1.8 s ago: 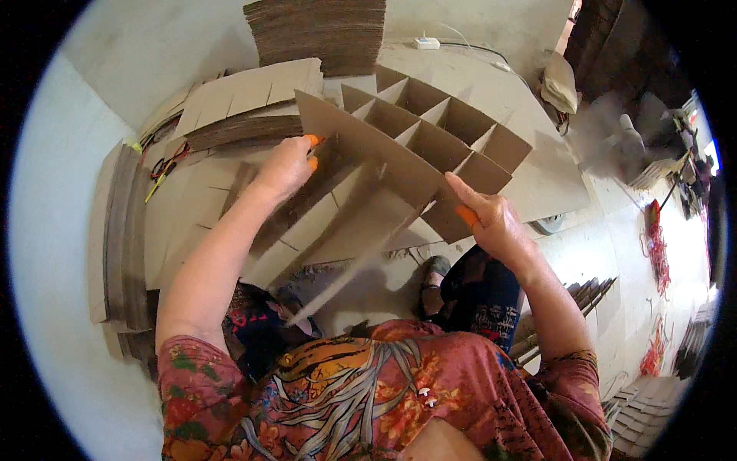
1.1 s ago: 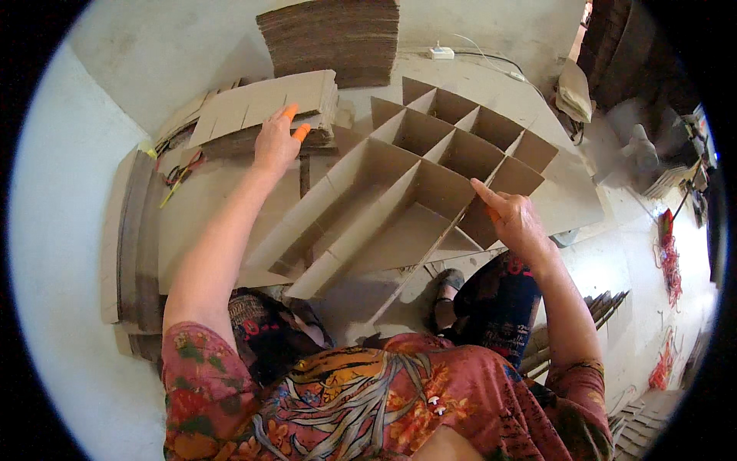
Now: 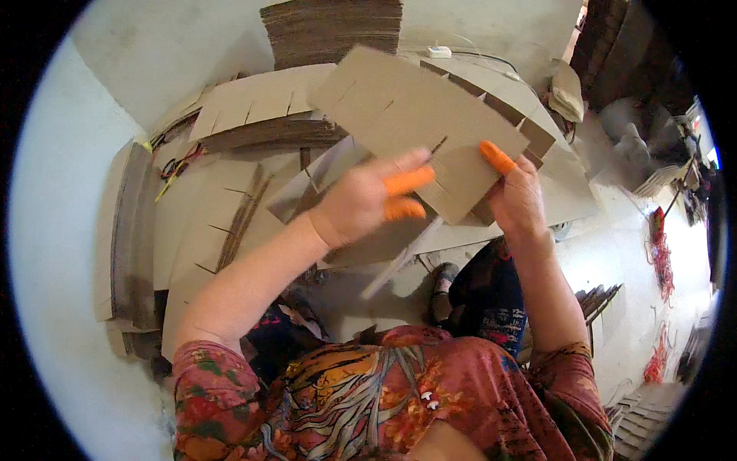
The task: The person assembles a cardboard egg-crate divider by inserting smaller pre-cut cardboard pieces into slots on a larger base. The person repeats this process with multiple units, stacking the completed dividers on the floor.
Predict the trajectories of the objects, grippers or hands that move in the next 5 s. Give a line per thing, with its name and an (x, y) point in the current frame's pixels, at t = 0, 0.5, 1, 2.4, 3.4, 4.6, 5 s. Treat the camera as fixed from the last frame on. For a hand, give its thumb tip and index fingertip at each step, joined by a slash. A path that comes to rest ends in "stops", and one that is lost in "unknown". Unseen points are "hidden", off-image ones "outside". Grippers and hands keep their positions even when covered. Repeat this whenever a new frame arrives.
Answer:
cardboard grid divider: (386, 236) (386, 236) (445, 141) (423, 169) (423, 169) (423, 169) (480, 190)
short slotted cardboard strip: (420, 127) (410, 150) (413, 169) hidden (444, 143) (444, 143) hidden
short slotted cardboard strip: (259, 98) (259, 98) (259, 98) (388, 151) (384, 204) (408, 176) hidden
left hand: (408, 186)/(410, 152) (325, 112)/(322, 104) (376, 188)/(363, 175) (347, 268)/(344, 243) (322, 265)/(303, 246) (324, 243)/(337, 217) (441, 332)/(459, 306)
right hand: (497, 150)/(483, 138) (493, 218)/(490, 210) (492, 209)/(489, 199) (476, 201)/(469, 186) (456, 244)/(453, 232) (517, 192)/(525, 179) (478, 258)/(478, 234)

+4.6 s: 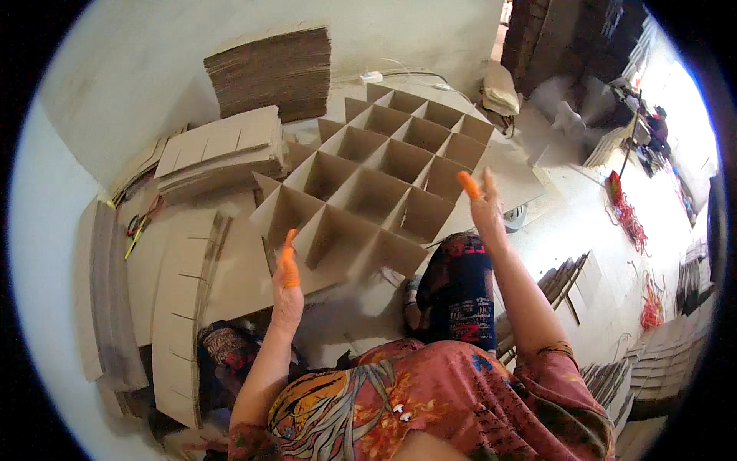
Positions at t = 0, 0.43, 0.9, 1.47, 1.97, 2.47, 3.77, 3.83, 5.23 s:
cardboard grid divider: (374, 179) (432, 186) (667, 202) (580, 321) (561, 284) stops
short slotted cardboard strip: (215, 141) (215, 141) (215, 141) (215, 141) (215, 141) (216, 132) (364, 221) (365, 222) (336, 186)
long slotted cardboard strip: (184, 305) (184, 305) (184, 305) (184, 305) (184, 305) hidden (176, 288) (177, 289) (358, 298)
left hand: (293, 261)/(300, 238) (421, 325)/(432, 299) (366, 322)/(368, 312) (357, 329)/(357, 321) (340, 279)/(341, 265) (264, 137)/(262, 121) (218, 269)/(190, 248) (220, 267)/(194, 245) (352, 251)/(356, 246)
right hand: (462, 183)/(468, 170) (438, 249)/(435, 229) (593, 295)/(612, 267) (525, 339)/(530, 338) (506, 318)/(516, 304) (445, 263)/(442, 253) (425, 273)/(421, 263) (423, 273)/(419, 263) (417, 232)/(410, 226)

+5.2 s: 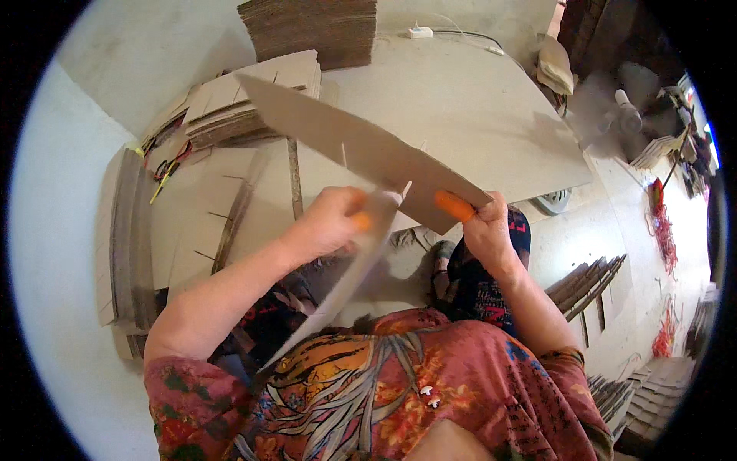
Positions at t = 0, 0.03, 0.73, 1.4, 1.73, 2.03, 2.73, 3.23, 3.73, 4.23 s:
short slotted cardboard strip: (363, 148) (363, 168) (338, 174) (323, 145) (357, 177) (370, 168) (342, 152) (374, 168) (426, 113) (461, 103)
long slotted cardboard strip: (346, 282) (345, 286) (318, 287) (314, 312) (351, 296) (350, 292) (346, 297) (373, 280) (400, 196) (444, 200)
long slotted cardboard strip: (210, 219) (210, 219) (200, 241) (241, 274) (323, 269) (313, 258) (312, 272) (333, 253) (376, 185) (402, 173)
long slotted cardboard strip: hidden hidden hidden hidden (211, 222) (205, 223) (214, 234) (291, 243) (345, 176) (383, 137)
short slotted cardboard strip: (236, 90) (236, 90) (236, 90) (236, 90) (236, 90) (236, 90) (236, 90) (236, 90) (245, 83) (245, 73)
left hand: (371, 218)/(377, 213) (373, 215)/(378, 210) (241, 206)/(228, 203) (277, 175)/(271, 177) (348, 197)/(351, 194) (250, 201)/(234, 189) (238, 177)/(235, 182) (321, 155)/(323, 164) (276, 101)/(276, 79) (267, 79)/(269, 71)
right hand: (444, 205)/(437, 198) (440, 206)/(434, 199) (387, 183)/(382, 167) (423, 199)/(396, 159) (431, 203)/(405, 171) (429, 191)/(406, 165) (439, 205)/(410, 167) (446, 194)/(421, 165) (473, 122)/(454, 102) (472, 110)/(473, 90)

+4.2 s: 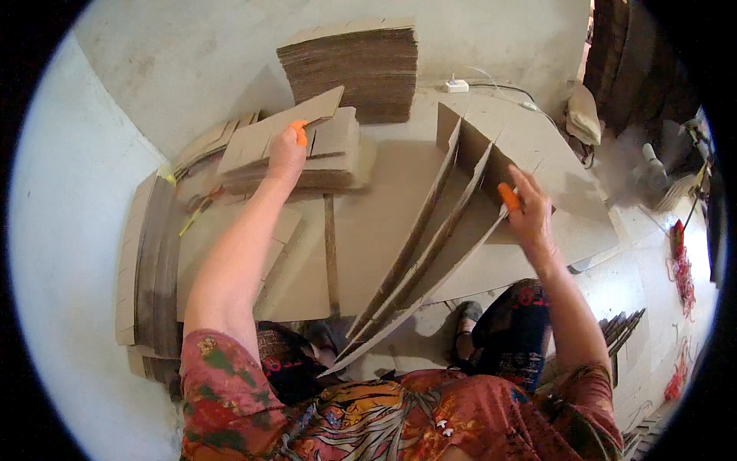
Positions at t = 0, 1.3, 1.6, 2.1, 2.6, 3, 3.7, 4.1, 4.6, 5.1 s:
long slotted cardboard strip: (432, 248) (432, 248) (432, 248) (432, 248) (432, 248) (432, 248) (432, 248) (424, 273) (412, 266) (412, 266)
long slotted cardboard strip: (409, 236) (409, 236) (409, 236) (409, 236) (409, 236) (409, 236) (378, 240) (356, 236) (372, 242) (368, 235)
short slotted cardboard strip: (280, 129) (529, 183) (564, 160) (546, 163) (505, 200) (494, 199) (499, 200) (511, 211) (497, 212) (474, 192)
left hand: (302, 136)/(305, 127) (405, 284)/(403, 252) (371, 281)/(368, 271) (311, 284)/(312, 272) (301, 276)/(300, 265) (406, 261)/(407, 233) (468, 233)/(457, 210) (442, 227)/(433, 223) (404, 194)/(393, 188) (378, 171)/(362, 160)
right hand: (507, 186)/(509, 165) (561, 267)/(572, 243) (593, 242)/(599, 224) (582, 218)/(581, 205) (540, 236)/(536, 229) (532, 240)/(527, 231) (537, 257)/(542, 238) (546, 261)/(543, 224) (540, 264)/(535, 228) (529, 233)/(513, 202)

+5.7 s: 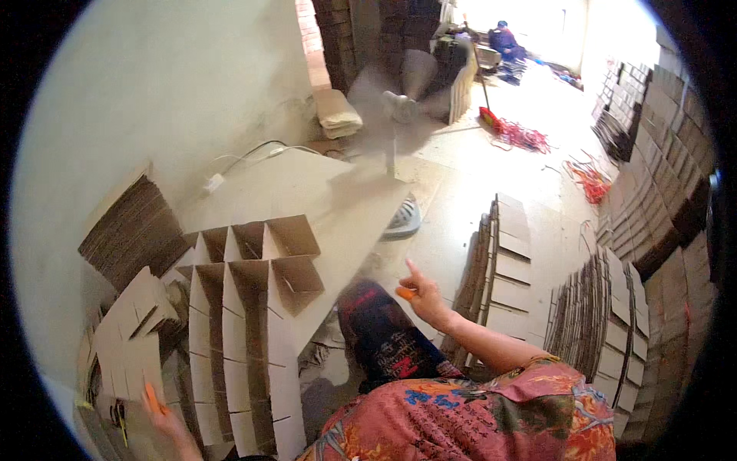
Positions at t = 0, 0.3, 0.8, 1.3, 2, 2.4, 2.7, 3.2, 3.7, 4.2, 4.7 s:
short slotted cardboard strip: (127, 352) (156, 415) (161, 416) (159, 413) stops
left hand: (158, 402)/(145, 385) (191, 425)/(175, 418) (190, 425)/(182, 415) (192, 423)/(186, 412) (197, 426)/(186, 415) (198, 428)/(188, 417) (199, 428)/(188, 417) (199, 427)/(189, 414) (197, 424)/(192, 410) (191, 425)/(191, 410) (208, 423)/(191, 414)
right hand: (396, 291)/(406, 258) (438, 269)/(452, 245) (388, 342)/(387, 325) (377, 361)/(375, 338) (377, 361)/(375, 339) (377, 360)/(375, 339) (377, 360)/(374, 338) (400, 309)/(411, 277) (464, 209)/(486, 183) (475, 182)/(492, 162) (373, 339)/(368, 318)

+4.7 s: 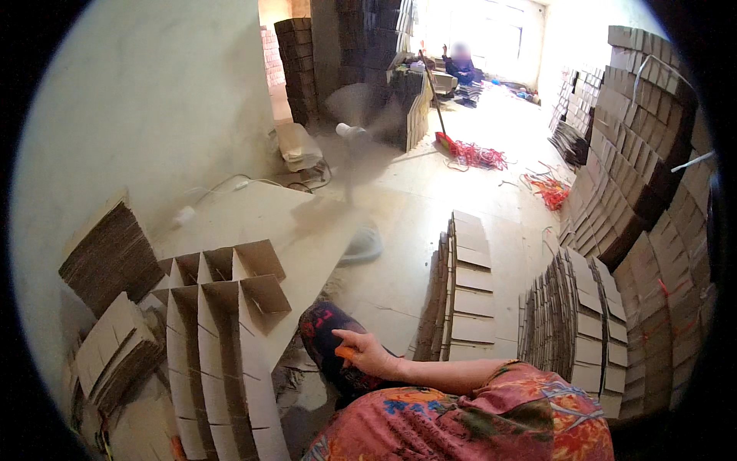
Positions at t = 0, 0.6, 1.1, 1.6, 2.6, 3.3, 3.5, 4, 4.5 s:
left hand: (191, 446)/(174, 437) (183, 446)/(173, 434) (181, 447)/(175, 434) (176, 448)/(175, 435) (185, 449)/(173, 435) stops
right hand: (339, 349)/(334, 331) (338, 352)/(331, 333) (338, 355)/(331, 335) (340, 349)/(335, 327) (461, 234)/(461, 208) (433, 174)/(452, 146) (421, 203)/(422, 178) (379, 209)/(376, 187) (404, 197)/(406, 170)

